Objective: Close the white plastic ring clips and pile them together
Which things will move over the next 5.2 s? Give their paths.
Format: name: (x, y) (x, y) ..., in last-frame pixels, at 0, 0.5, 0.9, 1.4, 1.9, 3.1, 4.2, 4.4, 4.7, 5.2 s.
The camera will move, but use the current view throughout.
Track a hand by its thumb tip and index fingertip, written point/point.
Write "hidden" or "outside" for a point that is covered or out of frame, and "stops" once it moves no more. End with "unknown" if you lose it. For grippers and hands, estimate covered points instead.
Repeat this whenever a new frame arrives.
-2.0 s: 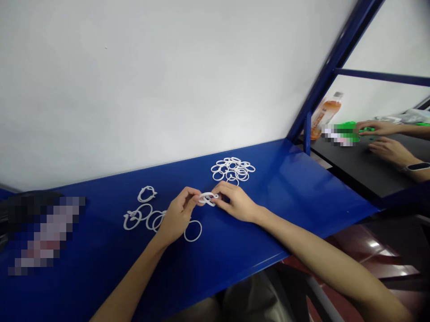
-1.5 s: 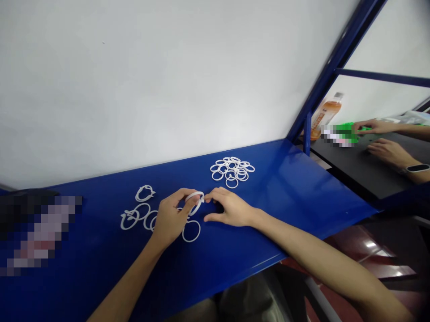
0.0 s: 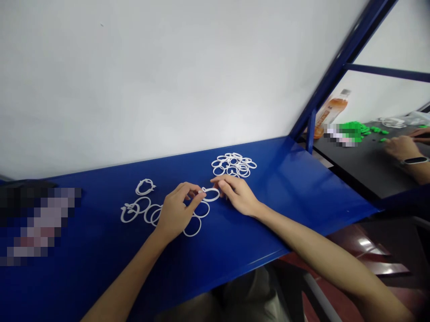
white plastic ring clip: (211, 194) (210, 211) (211, 196) (243, 153) (246, 161) hidden hidden hidden hidden hidden
white plastic ring clip: (201, 209) (201, 209) (201, 209) (202, 209) (206, 199) (208, 212) (245, 155) (244, 163) hidden hidden
white plastic ring clip: (192, 225) (192, 225) (192, 225) (192, 225) (192, 225) (192, 225) (192, 225) (192, 225) (194, 218) (200, 206)
left hand: (204, 192)/(201, 194) (204, 198)/(203, 203) (210, 198)/(206, 204) (209, 207)/(206, 202) (205, 204)/(206, 206) (203, 199)/(204, 206) (195, 213)/(196, 207) (193, 214)/(194, 210) (192, 209)/(192, 210) (197, 199)/(198, 200)
right hand: (217, 183)/(210, 183) (212, 205)/(209, 208) (215, 193)/(214, 194) (243, 159)/(241, 160) (248, 159)/(244, 159) (211, 210)/(208, 212) (245, 160)/(242, 160) (243, 162)/(241, 162) (245, 162)/(243, 163) (229, 176)/(227, 175)

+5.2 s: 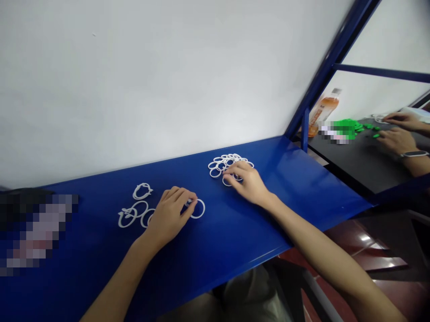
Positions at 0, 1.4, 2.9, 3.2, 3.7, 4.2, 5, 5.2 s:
white plastic ring clip: (196, 208) (206, 201) (232, 167) hidden hidden hidden hidden hidden
white plastic ring clip: hidden hidden (178, 208) (178, 210) (191, 207) (198, 206) (209, 214) (208, 208)
left hand: (194, 201)/(195, 202) (200, 199)/(195, 199) (177, 207)/(184, 199) (178, 201)/(184, 201) (190, 201)/(188, 200) (200, 200)/(195, 203) (198, 204)/(204, 208) (198, 200)/(204, 203)
right hand: (225, 177)/(223, 177) (210, 199)/(207, 197) (229, 167)/(229, 167) (229, 170)/(229, 170) (222, 172)/(224, 172) (205, 206)/(203, 198) (209, 207)/(211, 212) (209, 201)/(208, 204)

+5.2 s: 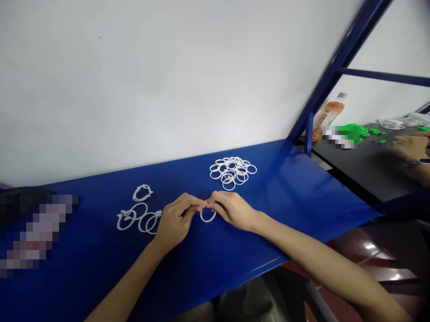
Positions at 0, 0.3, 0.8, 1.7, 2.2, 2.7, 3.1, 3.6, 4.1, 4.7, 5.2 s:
white plastic ring clip: (208, 213) (210, 218) (232, 167) hidden hidden hidden hidden hidden hidden hidden hidden
white plastic ring clip: (142, 192) (142, 192) (154, 194) (178, 197) (193, 205) (203, 203) (203, 212) (205, 199) (241, 165) (253, 170) (253, 175)
white plastic ring clip: (142, 195) (142, 195) (142, 195) (142, 195) (142, 195) (142, 195) (142, 195) (142, 195) (159, 196) (177, 197) (183, 203)
left hand: (199, 204)/(204, 207) (199, 206)/(205, 212) (167, 188)/(161, 179) (183, 193)/(181, 185) (196, 198)/(192, 194) (199, 198)/(197, 194) (199, 202)/(197, 206) (193, 194)/(192, 190) (161, 194)/(161, 192) (176, 194)/(175, 187) (183, 196)/(181, 195)
right hand: (210, 205)/(209, 208) (211, 213)/(212, 217) (231, 167)/(228, 167) (204, 196)/(199, 187) (195, 216)/(197, 194) (202, 197)/(202, 197) (202, 205)/(203, 209) (208, 192)/(202, 193) (245, 162)/(243, 162) (259, 167)/(258, 169) (255, 166)/(259, 169)

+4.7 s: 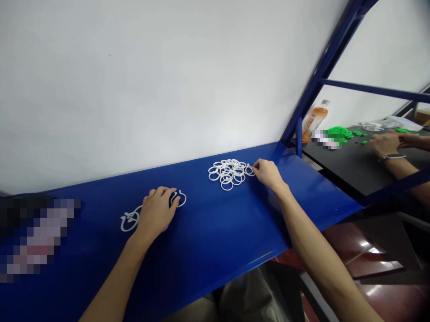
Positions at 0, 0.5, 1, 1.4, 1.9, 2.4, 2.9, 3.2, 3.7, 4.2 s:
white plastic ring clip: (178, 199) (185, 203) (197, 202) (205, 209) (208, 216) (229, 169) (245, 170) (247, 170) hidden hidden
white plastic ring clip: (158, 223) (158, 223) (158, 223) (158, 223) (158, 223) (158, 223) (158, 223) (165, 215) (192, 212) (206, 203)
white plastic ring clip: (151, 222) (151, 222) (151, 222) (151, 222) (151, 222) (153, 221) (155, 221) (163, 214) (191, 210) (186, 211)
left hand: (177, 196)/(176, 190) (184, 197)/(181, 197) (198, 202)/(190, 204) (202, 205)/(197, 203) (200, 209)/(200, 213) (181, 199)/(183, 195) (157, 214)/(165, 202) (165, 207)/(168, 208) (189, 206)/(190, 205) (191, 201)/(190, 201)
right hand: (254, 168)/(254, 169) (251, 167)/(254, 170) (206, 208)/(204, 197) (206, 203)/(202, 205) (210, 212)/(205, 211) (234, 174)/(224, 170) (244, 169)/(242, 170) (246, 166)/(244, 167) (202, 212)/(202, 203) (210, 198)/(210, 201)

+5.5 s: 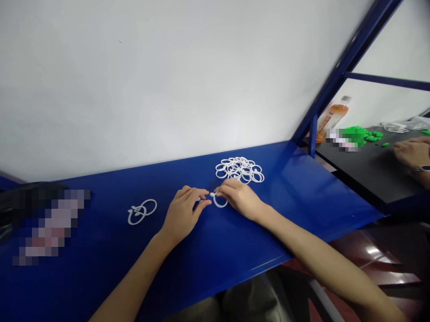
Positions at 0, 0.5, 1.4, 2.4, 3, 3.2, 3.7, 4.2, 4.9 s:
white plastic ring clip: (220, 199) (247, 169) hidden hidden hidden hidden hidden hidden hidden
white plastic ring clip: (193, 206) (194, 206) (209, 212) (243, 161) hidden hidden hidden hidden hidden
white plastic ring clip: (148, 207) (148, 207) (148, 207) (146, 206) (195, 198) (197, 204) (200, 205) (211, 197) (207, 206)
left hand: (207, 199)/(208, 197) (193, 200)/(195, 198) (209, 199)/(205, 199) (182, 193)/(174, 189) (205, 206)/(195, 189) (200, 205)/(199, 201) (199, 200)/(201, 198) (200, 200)/(207, 194) (196, 197)/(202, 199)
right hand: (219, 193)/(216, 195) (248, 169)/(245, 167) (213, 207)/(212, 207) (243, 160)/(240, 161) (207, 189)/(205, 185) (205, 198)/(204, 194) (201, 205)/(203, 201) (211, 193)/(211, 193) (206, 201)/(207, 205)

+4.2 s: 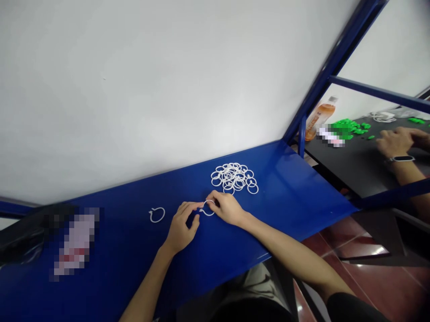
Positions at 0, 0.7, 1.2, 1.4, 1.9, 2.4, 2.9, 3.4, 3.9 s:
white plastic ring clip: (208, 208) (205, 216) (204, 218) (210, 201) (245, 174) hidden hidden hidden hidden
white plastic ring clip: (157, 215) (157, 215) (157, 215) (156, 215) (186, 203) (195, 208) (203, 210) (205, 220) (204, 222)
left hand: (198, 212)/(204, 205) (195, 209)/(200, 209) (195, 209)/(200, 207) (185, 203)/(181, 196) (197, 209)/(200, 203) (199, 210)/(194, 198) (200, 212)/(199, 200) (199, 212)/(199, 216) (199, 211)/(200, 213)
right hand: (208, 203)/(208, 202) (204, 211)/(206, 214) (203, 214)/(206, 215) (211, 197)/(211, 197) (245, 173)/(244, 171) (223, 184)/(220, 184) (207, 207)/(204, 207) (202, 216)/(201, 218) (202, 217)/(202, 220)

